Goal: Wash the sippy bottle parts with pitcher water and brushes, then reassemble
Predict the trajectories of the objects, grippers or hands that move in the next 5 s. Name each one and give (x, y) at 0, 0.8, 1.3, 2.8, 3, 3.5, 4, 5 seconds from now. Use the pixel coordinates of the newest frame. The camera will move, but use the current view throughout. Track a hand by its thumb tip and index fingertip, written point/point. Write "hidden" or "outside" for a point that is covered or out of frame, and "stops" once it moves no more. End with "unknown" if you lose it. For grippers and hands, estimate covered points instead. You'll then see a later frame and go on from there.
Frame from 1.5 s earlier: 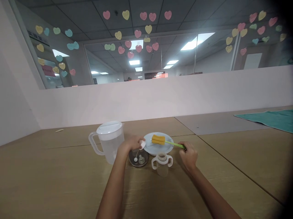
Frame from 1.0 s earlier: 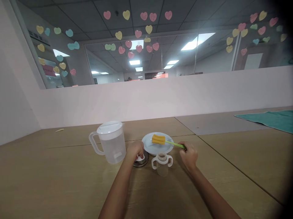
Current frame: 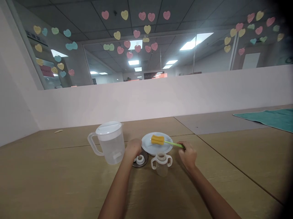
yellow sponge brush with green handle: (167, 142) (172, 137) (178, 134) (177, 142) (175, 148) (175, 152) stops
clear sippy bottle with white handles: (162, 165) (163, 165) (154, 139) (151, 136) (162, 148) (163, 165) (161, 163) (161, 163)
thin wire straw brush: (150, 145) (150, 145) (150, 145) (150, 145) (150, 145) (150, 145) (163, 141) (171, 142)
left hand: (139, 156)/(141, 153) (164, 169)/(164, 159) (157, 142)/(155, 133) (155, 136)/(150, 123) (166, 149)/(162, 128) (165, 167)/(167, 145) (161, 145)/(160, 146) (160, 144)/(169, 142)
right hand: (183, 149)/(178, 144) (185, 147)/(183, 140) (185, 141)/(182, 140) (187, 150)/(185, 142) (179, 151)/(174, 147) (175, 147)/(173, 148) (175, 144)/(173, 146) (176, 139)/(173, 138)

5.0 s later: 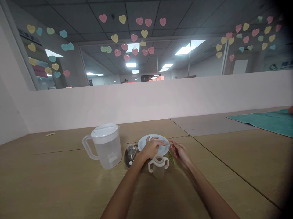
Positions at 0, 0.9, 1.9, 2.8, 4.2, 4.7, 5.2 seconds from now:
clear straw with white weight: (132, 159) (132, 160) (154, 147) (163, 149) (163, 139) (164, 149) (158, 146)
thin wire straw brush: (168, 144) (175, 147) (171, 170) (168, 155) (170, 151) (168, 152) hidden
left hand: (157, 146)/(166, 145) (135, 153)/(137, 152) (149, 144)/(151, 147) (161, 146)/(164, 151) (167, 149)/(169, 154) (162, 147)/(164, 151) (157, 145)/(159, 144)
right hand: (173, 142)/(169, 140) (173, 142)/(170, 141) (164, 164)/(160, 162) (167, 156)/(162, 154) (174, 157)/(170, 158) (170, 153)/(171, 159) (172, 154)/(172, 162)

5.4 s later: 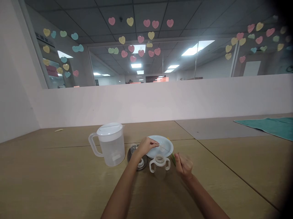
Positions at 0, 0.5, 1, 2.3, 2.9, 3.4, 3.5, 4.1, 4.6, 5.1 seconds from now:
clear straw with white weight: (161, 147) (158, 144) (159, 144) hidden (158, 140) (162, 147) (162, 145) (161, 162) (161, 166) (161, 166)
left hand: (158, 145)/(160, 144) (156, 143)/(157, 143) (156, 143)/(157, 143) (153, 153)/(153, 155) (160, 136)/(162, 142) (165, 145)/(164, 152) (164, 143)/(165, 148) (163, 153)/(161, 157) (140, 157)/(140, 158) (139, 157)/(140, 154)
right hand: (176, 156)/(176, 164) (183, 151)/(182, 162) (191, 148)/(190, 159) (189, 145)/(188, 154) (180, 145)/(180, 156) (178, 146)/(177, 156) (177, 146)/(176, 155) (175, 147)/(174, 154) (173, 148)/(174, 155) (174, 147)/(174, 151)

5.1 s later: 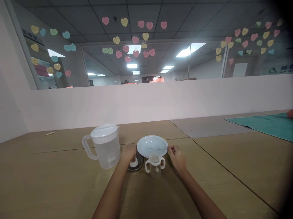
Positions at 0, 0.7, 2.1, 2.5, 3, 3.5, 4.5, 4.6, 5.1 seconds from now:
white screw collar with nipple: (134, 162) (168, 155) (165, 152) (165, 152) (168, 152) (161, 159) (159, 155) stops
left hand: (136, 158)/(136, 155) (167, 152)/(166, 153) (161, 147)/(160, 146) (161, 147)/(160, 146) (165, 150)/(162, 150) (152, 144)/(159, 142) (155, 169)/(161, 154) (154, 167)/(160, 154) (157, 167)/(158, 159)
right hand: (169, 146)/(170, 150) (163, 156)/(168, 146) (161, 155)/(164, 145) (162, 154)/(163, 146) (164, 154)/(165, 146) (157, 163)/(161, 157) (161, 158)/(157, 151) (162, 157)/(158, 151) (164, 154)/(158, 153)

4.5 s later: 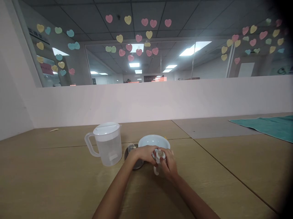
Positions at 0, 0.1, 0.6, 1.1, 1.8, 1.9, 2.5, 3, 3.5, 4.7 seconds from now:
left hand: (156, 168)/(162, 153) (155, 166)/(161, 153) (158, 166)/(160, 159) (159, 169)/(160, 160) (158, 168)/(160, 160) (158, 168)/(160, 160) (159, 168)/(159, 160) (159, 167)/(159, 159) (158, 167)/(159, 160) (154, 168)/(155, 161)
right hand: (162, 157)/(159, 150) (163, 156)/(159, 150) (165, 153)/(159, 152) (166, 151)/(162, 146) (161, 155)/(164, 148) (162, 156)/(163, 148) (169, 158)/(168, 154) (165, 161)/(165, 154) (161, 157)/(160, 147) (158, 160)/(160, 154)

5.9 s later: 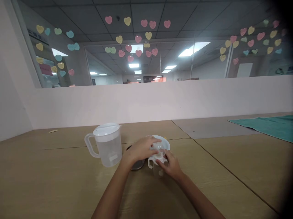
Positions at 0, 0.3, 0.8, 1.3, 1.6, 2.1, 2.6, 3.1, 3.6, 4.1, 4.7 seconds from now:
white screw collar with nipple: (158, 156) (159, 156) (158, 156) (158, 156) (160, 157) (157, 157) (157, 157) (158, 157) (160, 159) (157, 156) (157, 146)
clear dome bottle cap: (158, 148) (158, 152) (157, 151) (157, 151) (158, 154) (152, 141) hidden hidden hidden hidden hidden
left hand: (159, 151)/(162, 142) (159, 155)/(165, 147) (157, 156)/(162, 147) (157, 157)/(162, 148) (156, 163)/(160, 149) (159, 147)/(155, 139) (154, 151)/(149, 147) (152, 157)/(161, 145) (165, 155)/(159, 145) (159, 153)/(158, 153) (159, 139)/(153, 143)

